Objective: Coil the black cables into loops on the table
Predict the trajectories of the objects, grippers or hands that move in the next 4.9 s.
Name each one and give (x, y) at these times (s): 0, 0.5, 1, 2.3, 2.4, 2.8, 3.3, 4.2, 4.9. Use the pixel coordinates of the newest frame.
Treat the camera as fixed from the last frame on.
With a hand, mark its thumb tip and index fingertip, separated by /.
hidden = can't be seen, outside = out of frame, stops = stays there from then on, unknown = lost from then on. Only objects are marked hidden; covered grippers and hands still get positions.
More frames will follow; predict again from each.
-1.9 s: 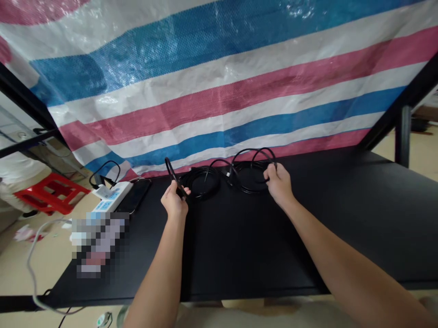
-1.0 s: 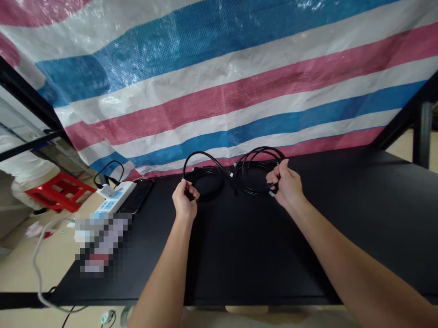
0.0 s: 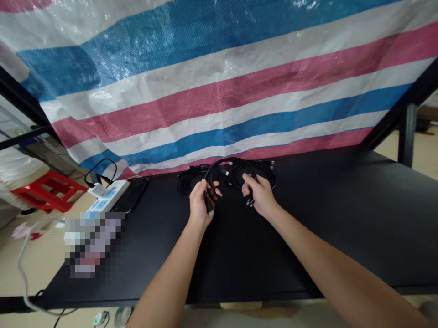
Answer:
black cable with silver plugs: (231, 178) (218, 179) (199, 174) (200, 180) stops
black cable with silver plugs: (260, 175) (260, 175) (260, 175) (260, 175) (260, 175) (260, 175) (258, 172) (235, 191) (238, 178)
left hand: (207, 176)/(206, 189) (198, 172)/(195, 177) (185, 178)/(179, 173) (205, 198)/(214, 192) (207, 196)/(214, 193) (188, 185)/(190, 180) (196, 184)/(195, 179) (170, 176)/(179, 194) (166, 175)/(173, 186)
right hand: (241, 173)/(248, 184) (227, 182)/(234, 189) (209, 173)/(217, 179) (253, 172)/(249, 174) (266, 172)/(263, 172) (267, 177)/(271, 177) (273, 163)/(277, 163) (287, 163)/(288, 159) (285, 171)/(285, 166)

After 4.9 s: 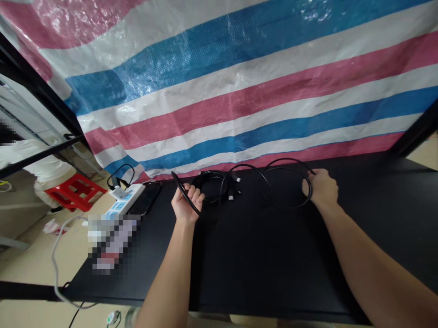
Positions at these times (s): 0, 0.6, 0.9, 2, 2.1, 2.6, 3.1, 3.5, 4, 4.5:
black cable with silver plugs: (250, 184) (244, 175) (245, 172) (246, 174) (248, 176) (239, 186) (239, 183) (226, 186) (209, 184) (209, 187)
left hand: (180, 179)/(186, 190) (187, 179)/(191, 187) (183, 179)/(186, 188) (202, 178)/(206, 187) (205, 179)/(208, 183) (212, 181)/(215, 192) (219, 182)/(215, 189) (207, 184)/(202, 181) (197, 192)/(192, 187) (208, 196)/(201, 190)
right hand: (301, 178)/(300, 173) (300, 161)/(293, 172) (302, 158)/(303, 172) (261, 174)/(276, 180) (268, 167)/(276, 180) (263, 182)/(260, 192) (251, 176)/(254, 187) (238, 185)/(241, 193) (219, 177)/(223, 182) (215, 180)/(219, 183)

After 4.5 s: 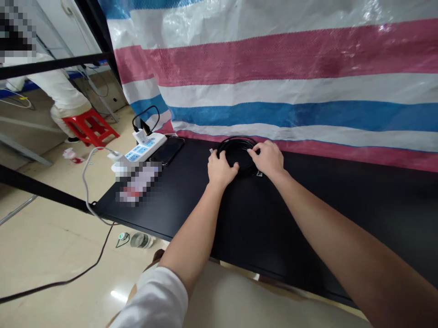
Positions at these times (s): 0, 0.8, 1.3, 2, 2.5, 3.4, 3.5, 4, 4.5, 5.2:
black cable with silver plugs: hidden (248, 161) (262, 167) (293, 166) (309, 165) stops
black cable with silver plugs: (237, 155) (248, 160) (259, 165) (288, 165) (304, 163) (306, 163) (306, 163) (312, 158) (314, 156) (289, 151)
black cable with silver plugs: hidden (247, 164) (261, 169) (291, 168) (306, 167) (310, 166) stops
left hand: (235, 164)/(229, 154) (217, 156)/(215, 153) (246, 168)/(237, 155) (231, 157)/(228, 155) (226, 156)/(224, 154) (235, 163)/(234, 163) (233, 162)/(230, 162) (239, 159)/(238, 159) (277, 173)/(272, 161) (224, 142)/(228, 147)
right hand: (247, 149)/(248, 154) (243, 180)/(249, 177) (264, 171)/(264, 178) (287, 189)/(294, 182) (301, 179)/(309, 172) (350, 164)/(346, 168) (346, 162)/(342, 167) (343, 155)/(337, 164) (357, 156)/(345, 157) (354, 159)/(342, 166)

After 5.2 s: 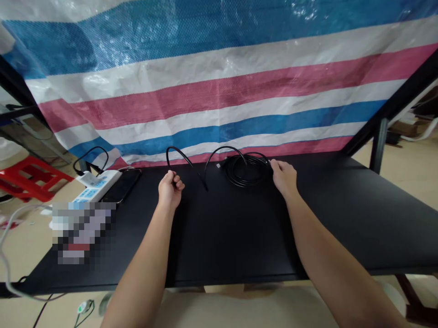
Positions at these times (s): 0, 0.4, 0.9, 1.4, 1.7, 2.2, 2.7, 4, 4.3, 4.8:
black cable with silver plugs: (226, 165) (215, 168) (219, 168) (220, 170) (220, 166) (222, 166) (227, 163) (217, 181) (215, 180) (209, 182)
left hand: (172, 170)/(173, 175) (156, 174)/(158, 179) (158, 176)/(161, 181) (159, 175)/(161, 180) (147, 177)/(151, 180) (158, 173)/(158, 175) (162, 170)/(163, 179) (192, 173)/(192, 185) (192, 172)/(197, 179) (192, 167)/(190, 175)
right hand: (271, 160)/(268, 167) (264, 168)/(262, 164) (264, 168)/(261, 162) (267, 164)/(270, 165) (290, 147)/(285, 158) (246, 173)/(261, 163) (284, 145)/(276, 165) (221, 178)/(237, 185) (224, 170)/(231, 183) (219, 175)/(227, 186)

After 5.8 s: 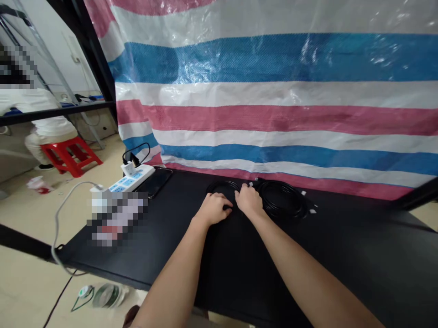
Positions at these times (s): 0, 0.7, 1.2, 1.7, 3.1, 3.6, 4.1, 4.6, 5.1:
black cable with silver plugs: (282, 200) (282, 200) (283, 194) (281, 193) (258, 184) (257, 184) (251, 180) (252, 181) (254, 185)
left hand: (230, 212)/(234, 210) (232, 207)/(232, 201) (233, 201)/(229, 189) (248, 197)/(247, 202) (205, 170)/(204, 177) (200, 171)/(202, 177) (190, 169)/(196, 174) (187, 170)/(193, 175) (196, 171)/(200, 177)
right hand: (236, 191)/(240, 190) (299, 201)/(302, 203) (309, 194)/(311, 192) (316, 201)/(308, 196) (309, 200)/(304, 204) (305, 200)/(300, 199) (298, 191)/(295, 182) (305, 186)/(306, 197) (320, 199)/(313, 192)

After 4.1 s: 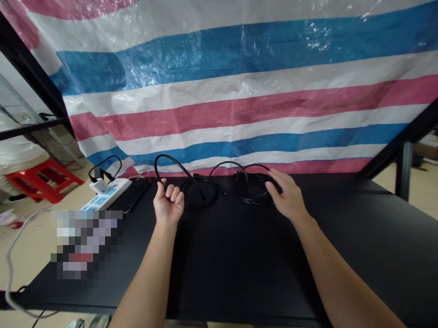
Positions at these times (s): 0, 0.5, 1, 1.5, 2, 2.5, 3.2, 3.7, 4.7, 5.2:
black cable with silver plugs: (226, 178) (226, 179) (230, 182) (233, 180) (239, 177) (245, 178) (232, 177) (238, 173) (232, 180) (244, 191)
left hand: (158, 179)/(163, 182) (155, 180)/(161, 184) (166, 179)/(169, 184) (175, 178)/(177, 185) (169, 180)/(172, 187) (150, 187)/(154, 191) (164, 180)/(167, 187) (174, 183)/(177, 189) (199, 180)/(200, 194) (218, 189)/(212, 206)
right hand: (268, 181)/(266, 173) (272, 176)/(276, 185) (291, 185)/(284, 179) (279, 190)/(276, 188) (303, 169)/(302, 181) (338, 167)/(328, 178) (264, 175)/(274, 179) (247, 191)/(272, 181) (239, 206)/(253, 200) (270, 177)/(273, 199)

